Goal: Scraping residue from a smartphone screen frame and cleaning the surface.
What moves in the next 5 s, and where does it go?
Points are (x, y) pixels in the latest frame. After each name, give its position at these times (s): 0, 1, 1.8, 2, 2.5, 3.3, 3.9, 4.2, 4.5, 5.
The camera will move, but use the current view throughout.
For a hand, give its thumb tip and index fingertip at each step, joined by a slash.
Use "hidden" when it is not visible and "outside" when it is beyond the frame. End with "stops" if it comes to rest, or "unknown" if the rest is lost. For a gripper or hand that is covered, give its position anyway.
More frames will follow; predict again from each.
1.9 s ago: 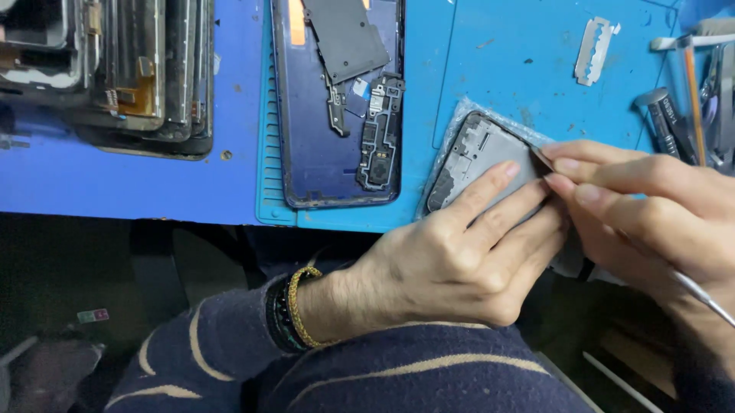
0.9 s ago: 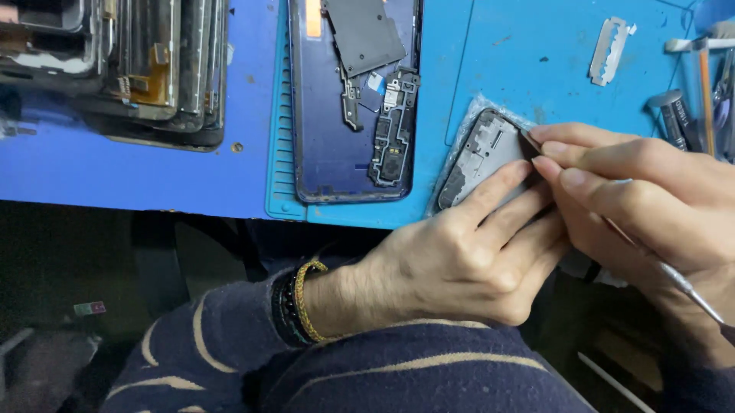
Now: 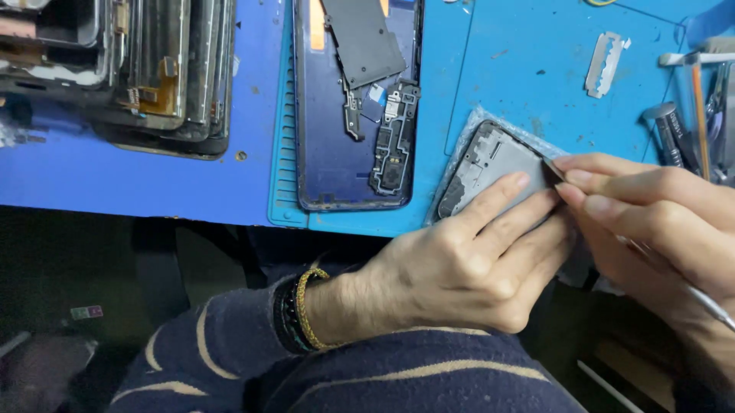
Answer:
metal scraper tool: (655, 262) (688, 233) (652, 190) (702, 242) (673, 284) (679, 286) (672, 284) (665, 273) (653, 268) (659, 266)
smartphone screen frame with gray plate: (526, 197) (533, 199) (530, 201) (537, 206) (539, 214) (536, 219) (540, 223) stops
left hand: (539, 267)/(553, 222) (548, 270)/(571, 224) (548, 276)/(568, 231) (558, 280)/(574, 233) (543, 277)/(563, 233) (534, 273)/(549, 239) (541, 280)/(555, 240) stops
right hand: (570, 201)/(585, 198) (599, 186)/(646, 189) (574, 161)/(614, 170) (603, 180)/(624, 186) (575, 213)/(593, 210) (577, 222)/(584, 212) (577, 229)/(580, 214) (564, 210)/(582, 206) (552, 197)/(575, 201) (548, 196)/(575, 202)

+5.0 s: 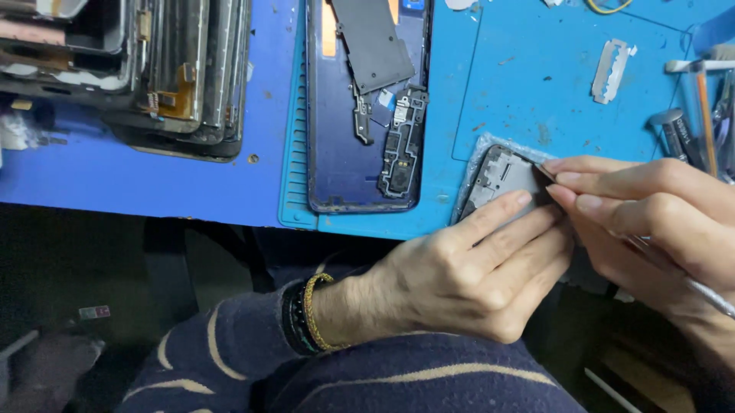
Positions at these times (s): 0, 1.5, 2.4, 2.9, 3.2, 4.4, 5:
metal scraper tool: (660, 257) (659, 255) (634, 231) (637, 225) (710, 195) (520, 200) (617, 195)
right hand: (551, 190)/(578, 195) (556, 197)/(575, 194) (547, 196)/(558, 182) (550, 183)/(563, 180) outside/(677, 151) (524, 157)/(534, 135) (587, 150)/(610, 148)

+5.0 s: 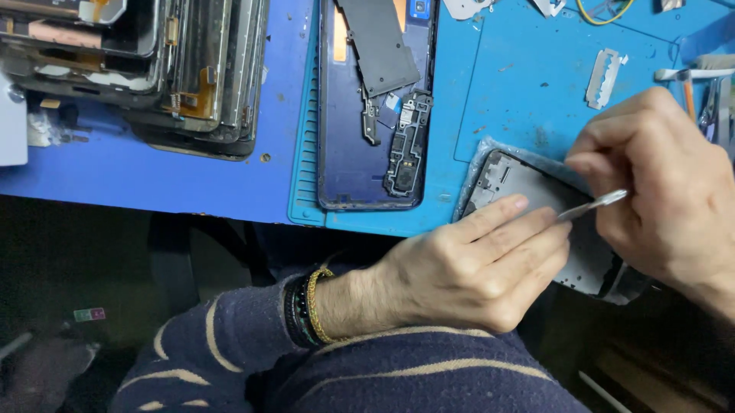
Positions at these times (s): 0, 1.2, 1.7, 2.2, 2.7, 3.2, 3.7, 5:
metal scraper tool: (609, 198) (671, 223) (617, 266) (612, 260) (610, 272) (612, 256) stops
right hand: (580, 156)/(602, 155) (581, 180)/(596, 172) (547, 215)/(553, 200) (543, 217)/(553, 200) (551, 216)/(556, 201) (546, 209)/(550, 192) (546, 221)/(552, 207) (542, 216)/(539, 196)

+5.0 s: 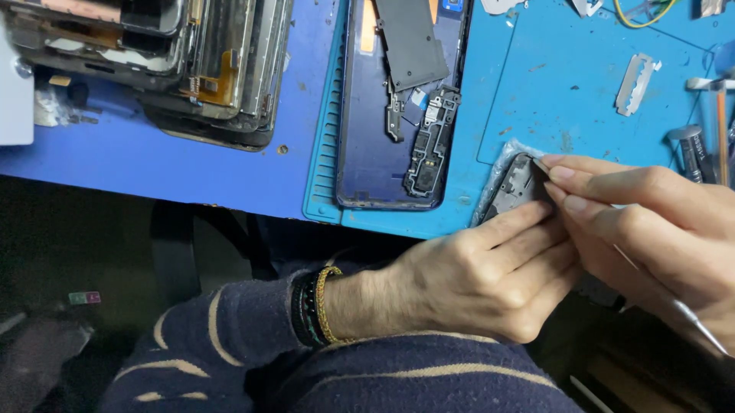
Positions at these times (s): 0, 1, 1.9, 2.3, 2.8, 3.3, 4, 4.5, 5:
metal scraper tool: (639, 266) (635, 262) (606, 171) (595, 136) (526, 181) (523, 188) (717, 178) (729, 141) (637, 243)
smartphone screen frame with gray plate: (563, 231) (560, 230) (556, 227) (574, 225) (618, 231) (629, 253) (579, 223) (568, 219) (548, 214)
left hand: (559, 279)/(566, 245) (553, 280)/(563, 244) (554, 281)/(568, 244) (557, 284)/(581, 248) (575, 276)/(603, 256) (578, 299)/(631, 266) (555, 267)/(583, 241) (544, 259)/(571, 235) (547, 255)/(561, 227)
right hand: (566, 217)/(565, 196) (566, 220)/(563, 198) (706, 157)/(661, 176) (549, 154)/(553, 128) (566, 173)/(555, 127) (564, 175)/(558, 135) outside/(717, 139) outside/(683, 142) (572, 184)/(570, 178)

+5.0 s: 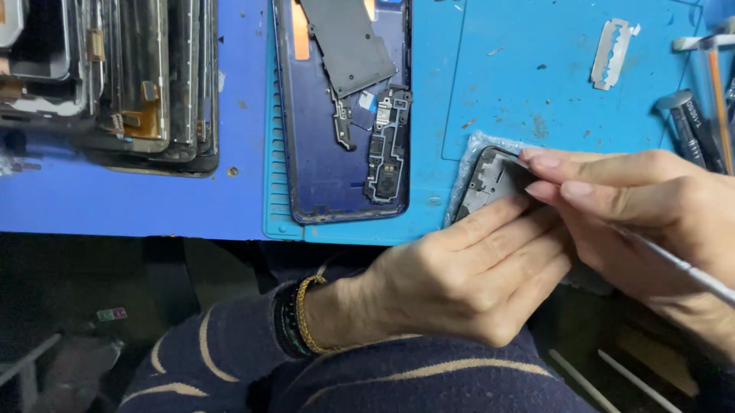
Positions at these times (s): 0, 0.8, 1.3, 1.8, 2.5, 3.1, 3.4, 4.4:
metal scraper tool: (643, 243) (622, 271) (623, 227) (614, 237) (619, 254) (626, 255) (602, 255) (600, 258)
left hand: (542, 266)/(555, 234) (533, 274)/(535, 236) (530, 287)/(539, 240) (535, 283)/(542, 238) (527, 282)/(532, 247) (532, 272)/(534, 241) (527, 279)/(528, 244) (525, 271)/(524, 242)
right hand: (568, 180)/(564, 177) (533, 198)/(543, 196) (550, 189)/(564, 194) (546, 201)/(549, 199) (528, 191)/(544, 192) (557, 205)/(546, 194) (525, 202)/(529, 194) (515, 214)/(516, 196)

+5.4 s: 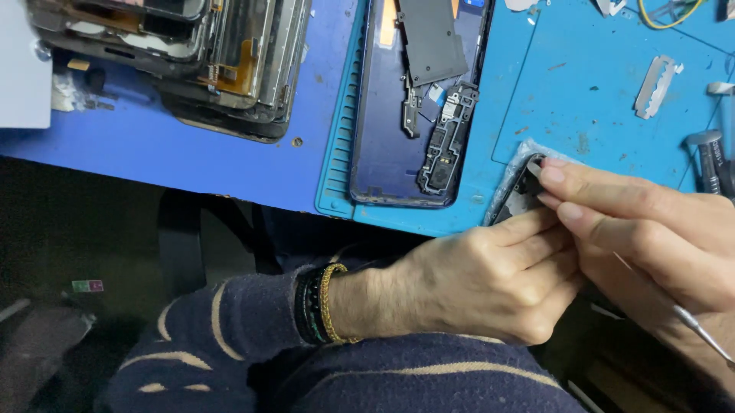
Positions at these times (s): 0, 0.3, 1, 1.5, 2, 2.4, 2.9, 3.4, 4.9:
metal scraper tool: (645, 279) (639, 267) (634, 270) (636, 269) (620, 192) (608, 139) (548, 199) (701, 170) (664, 294)
left hand: (555, 279)/(555, 253) (553, 274)/(559, 245) (548, 278)/(549, 251) (552, 280)/(558, 248) (563, 283)/(581, 250) (567, 286)/(593, 248) (562, 278)/(578, 246) (568, 286)/(592, 249) (571, 291)/(586, 257)
right hand: (570, 209)/(581, 203) (561, 201)/(570, 191) (565, 199)/(579, 196) (568, 209)/(575, 194) (697, 160)/(659, 148) (552, 160)/(551, 130) (579, 173)/(553, 146) (632, 136)/(650, 144) (585, 223)/(588, 215)

